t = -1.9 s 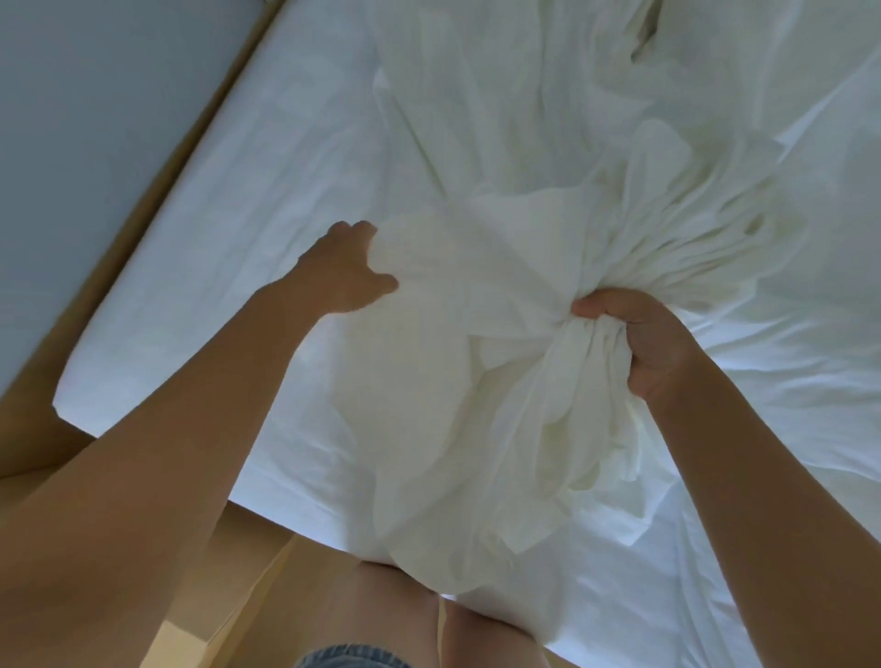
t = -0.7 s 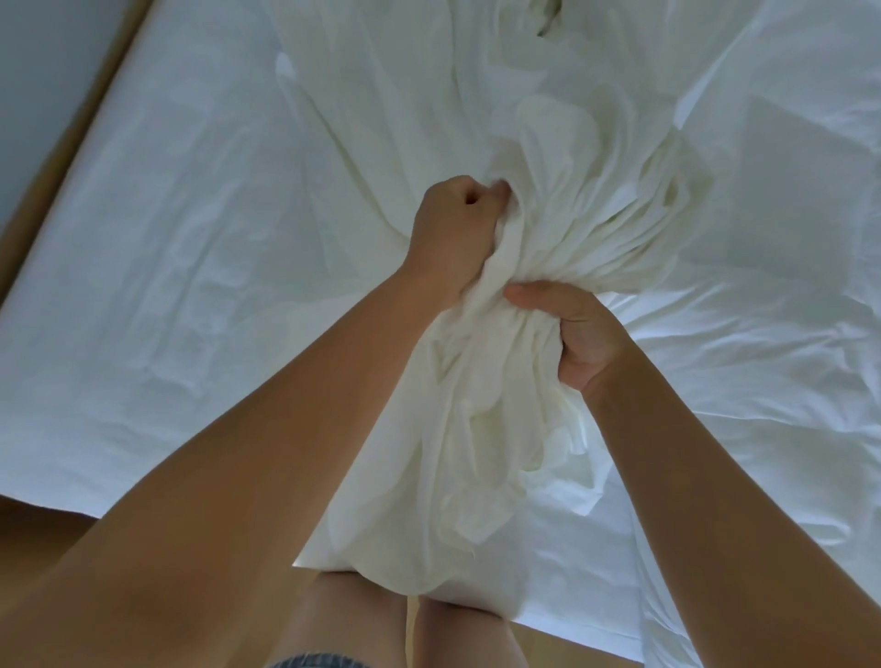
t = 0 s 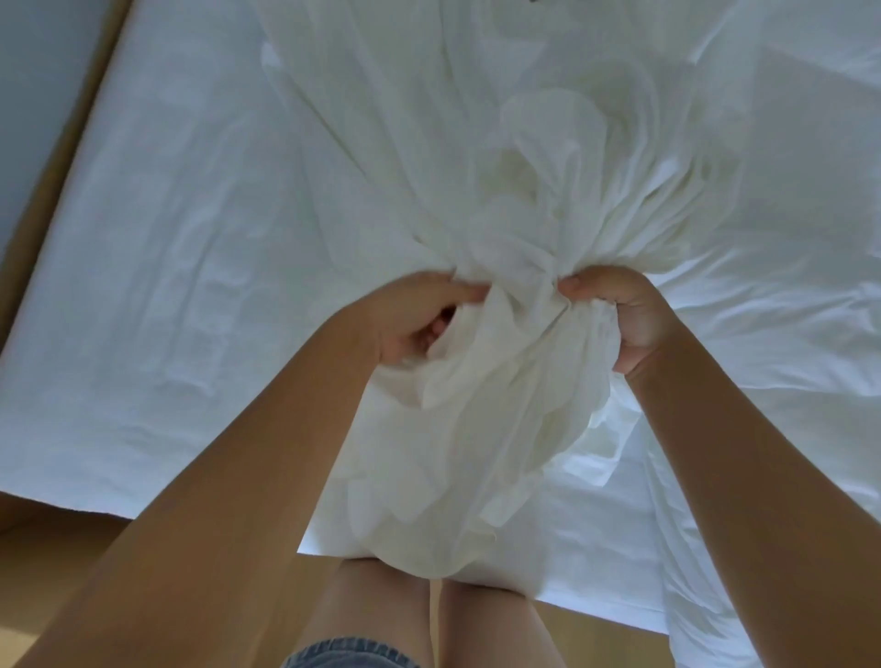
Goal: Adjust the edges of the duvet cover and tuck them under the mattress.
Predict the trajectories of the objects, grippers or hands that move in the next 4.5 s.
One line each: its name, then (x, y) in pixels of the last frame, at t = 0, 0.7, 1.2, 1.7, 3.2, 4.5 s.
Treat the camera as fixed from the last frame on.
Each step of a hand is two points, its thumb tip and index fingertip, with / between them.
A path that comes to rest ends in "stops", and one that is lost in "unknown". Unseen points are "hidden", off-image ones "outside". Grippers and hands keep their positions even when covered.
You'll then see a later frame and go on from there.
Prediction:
off-white duvet cover: (509, 241) (520, 245) (525, 239) (535, 227) (534, 224) (596, 182)
white quilted duvet: (791, 310) (808, 306) (810, 301) (819, 287) (818, 293) outside
left hand: (497, 288)/(489, 302) (460, 138)/(474, 151) (462, 161)/(474, 204) (480, 78)/(497, 124) (477, 126)/(484, 177) (715, 261)/(677, 264)
right hand: (553, 296)/(517, 278) (565, 289)/(529, 262) (577, 291)/(544, 271) (564, 293)/(518, 269) (567, 270)/(561, 256) (606, 290)/(636, 260)

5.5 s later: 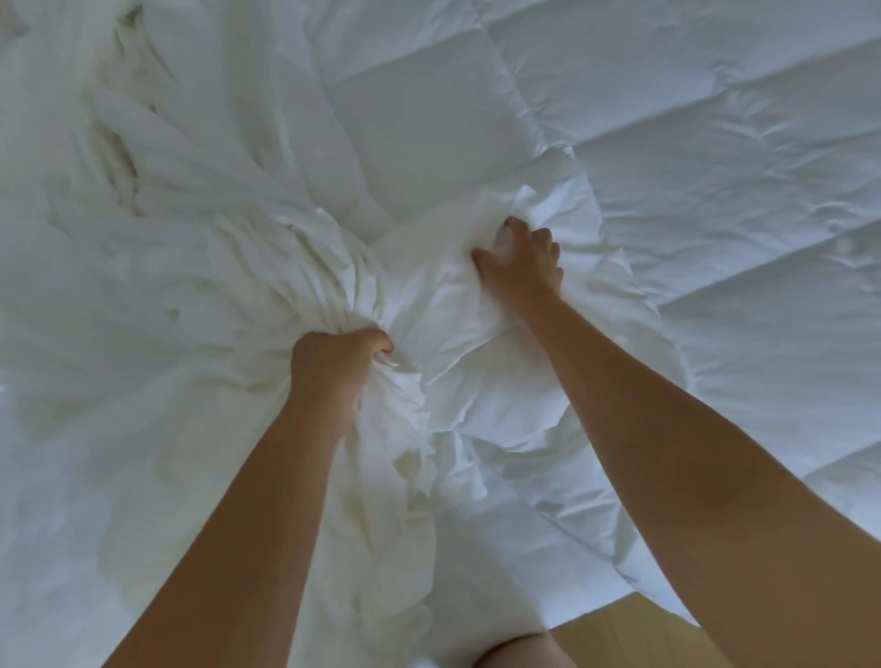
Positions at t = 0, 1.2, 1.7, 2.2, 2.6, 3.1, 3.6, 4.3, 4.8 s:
off-white duvet cover: (234, 303) (86, 384) outside outside outside (46, 436) (43, 424) (56, 408) (11, 399)
white quilted duvet: (661, 262) (458, 257) (392, 260) (389, 314) (396, 320) (403, 317) (396, 326) (391, 331) (394, 320)
left hand: (387, 338)/(380, 350) (121, 460)/(116, 436) outside (80, 469)/(92, 445) outside/(102, 414) (87, 466)/(62, 471) (106, 430)/(84, 442) (117, 419)/(102, 441) (87, 397)/(57, 442)
right hand: (474, 251)/(507, 228) (113, 420)/(210, 345) (98, 461)/(63, 428) (8, 501)/(32, 488) (61, 497)/(98, 456) (130, 471)/(109, 460) (120, 489)/(80, 484) (104, 502)/(72, 492) (70, 482)/(56, 465)

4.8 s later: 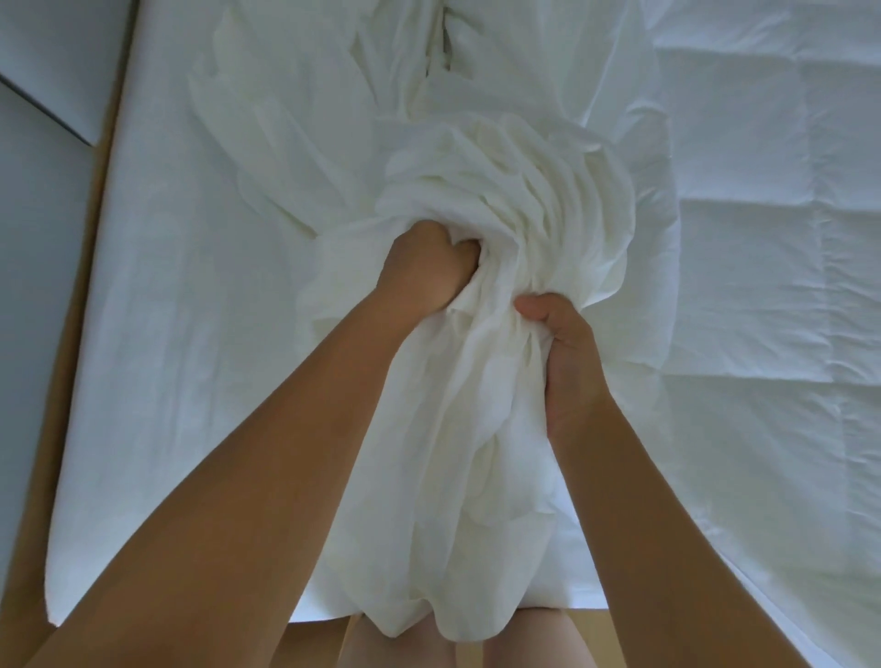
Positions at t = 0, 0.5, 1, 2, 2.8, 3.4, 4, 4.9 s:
off-white duvet cover: (461, 213) (489, 256) (488, 260) (488, 243) (483, 249) (495, 245) (480, 224) (522, 220)
white quilted duvet: (757, 296) (825, 315) (795, 279) stops
left hand: (468, 239)/(453, 267) (432, 279)/(446, 307) (516, 297)/(509, 339) (490, 299)/(486, 313) (475, 320)/(489, 312) (490, 203)/(461, 232) (533, 309)/(505, 303) (606, 287)/(546, 286)
right hand: (512, 307)/(493, 287) (641, 348)/(622, 329) (538, 293)/(588, 242) (649, 254)/(653, 246) (562, 224)/(575, 229) (567, 205)/(570, 222) (550, 255)/(610, 285) (623, 296)/(625, 296)

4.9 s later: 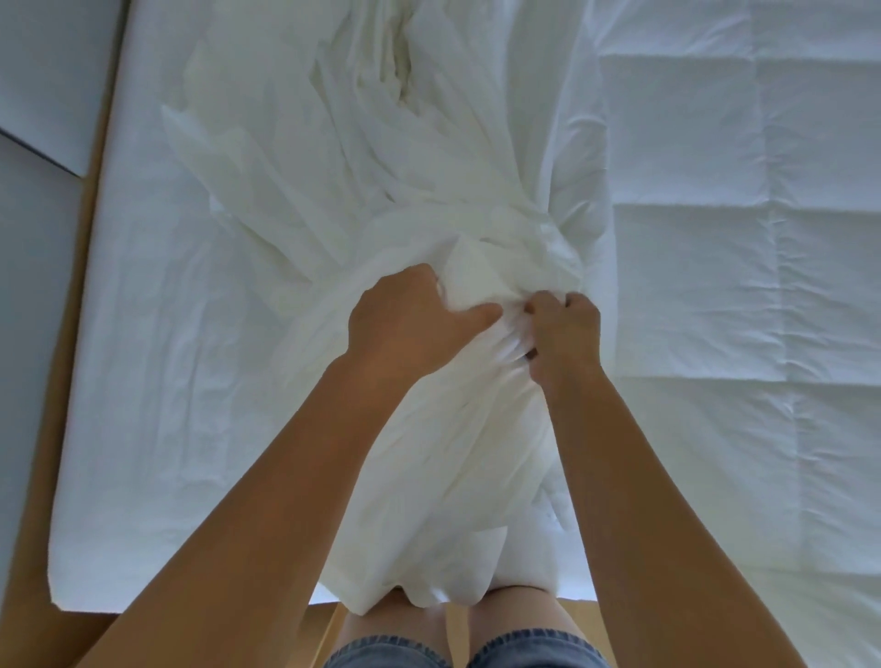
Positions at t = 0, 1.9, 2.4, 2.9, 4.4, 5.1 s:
off-white duvet cover: (427, 241) (460, 246) (457, 301) (434, 300) (494, 142) (547, 51)
left hand: (498, 302)/(437, 303) (441, 278)/(427, 276) (341, 328)/(338, 324) (390, 351)/(337, 332) (513, 10)/(503, 88) (693, 39)/(655, 66)
right hand: (536, 306)/(537, 306) (530, 308)/(491, 290) (640, 387)/(608, 359) (583, 319)/(576, 311) (542, 114)/(552, 109) outside

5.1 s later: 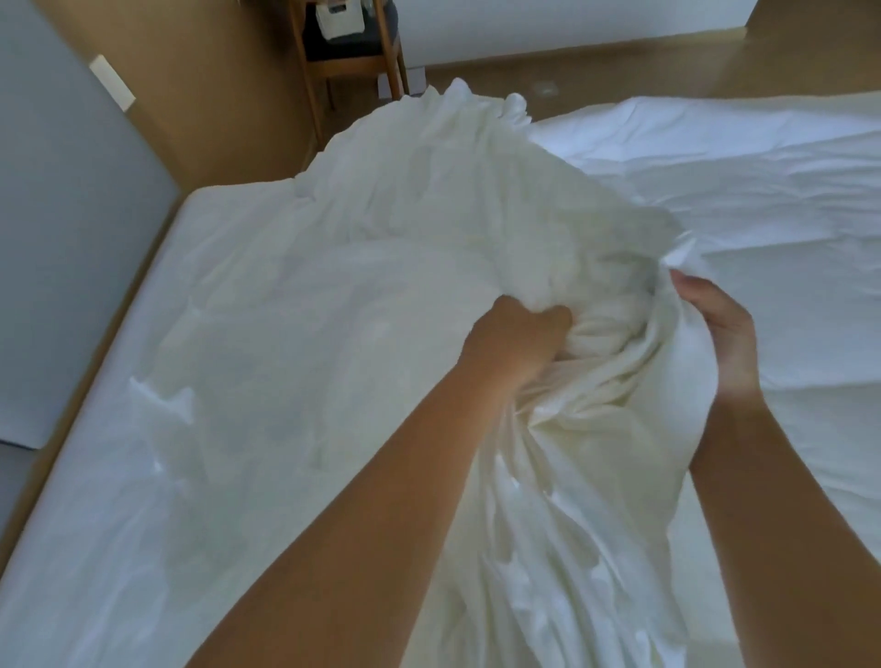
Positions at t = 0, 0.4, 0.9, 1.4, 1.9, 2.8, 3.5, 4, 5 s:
off-white duvet cover: (427, 331) (449, 361) (439, 369) (430, 388) (442, 389) (428, 519) (428, 525) (420, 497) (452, 511)
left hand: (566, 302)/(547, 317) (629, 396)/(608, 385) (439, 387)/(389, 364) (572, 402)/(578, 399) (463, 446)/(436, 447) (307, 550)/(320, 578) (344, 441)/(324, 466) (371, 460)/(353, 464) (403, 450)/(412, 477)
right hand: (661, 274)/(622, 272) (658, 421)/(685, 405) (528, 385)/(558, 368) (570, 314)/(564, 327) (632, 357)/(634, 367) (437, 649)/(420, 576) (529, 552)/(549, 589) (429, 535)/(444, 541) (457, 564)/(468, 597)

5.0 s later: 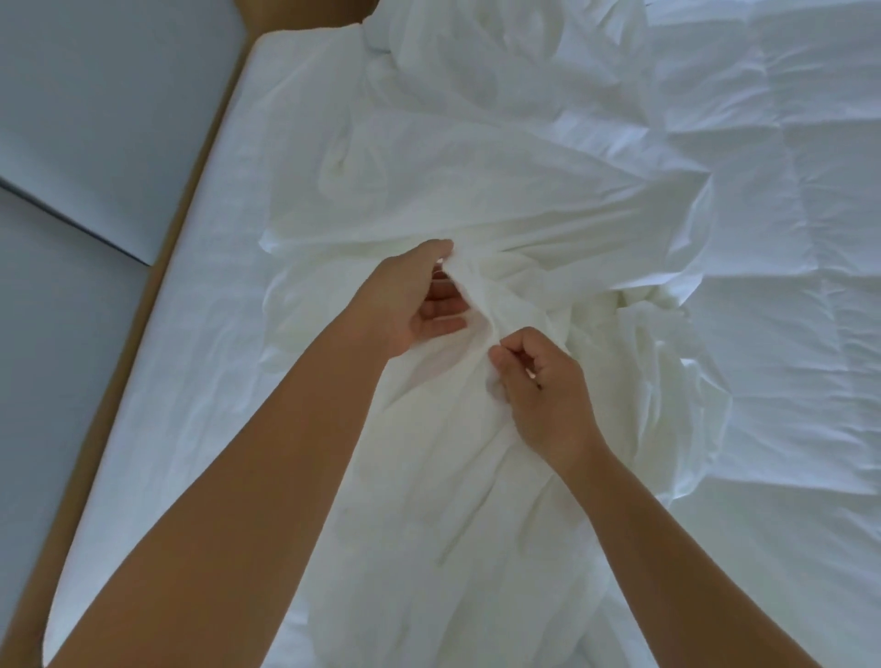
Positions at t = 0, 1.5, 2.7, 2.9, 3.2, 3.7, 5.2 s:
off-white duvet cover: (496, 303) (369, 334) (253, 487) (234, 504) (252, 507) (251, 526) (440, 512)
white quilted duvet: (791, 331) (791, 331) (542, 508) (549, 524) (553, 529) (537, 567) (803, 572)
left hand: (458, 247)/(463, 269) (166, 337)/(183, 346) (266, 523)/(261, 537) (309, 559)/(340, 540) (273, 560)/(298, 555) (222, 603)/(214, 605) (427, 565)/(433, 513)
right hand: (494, 348)/(500, 370) (248, 417)/(281, 420) (243, 585)/(259, 566) (225, 667)/(257, 612) (266, 633)/(281, 592) (255, 651)/(278, 617) (500, 653)/(505, 606)

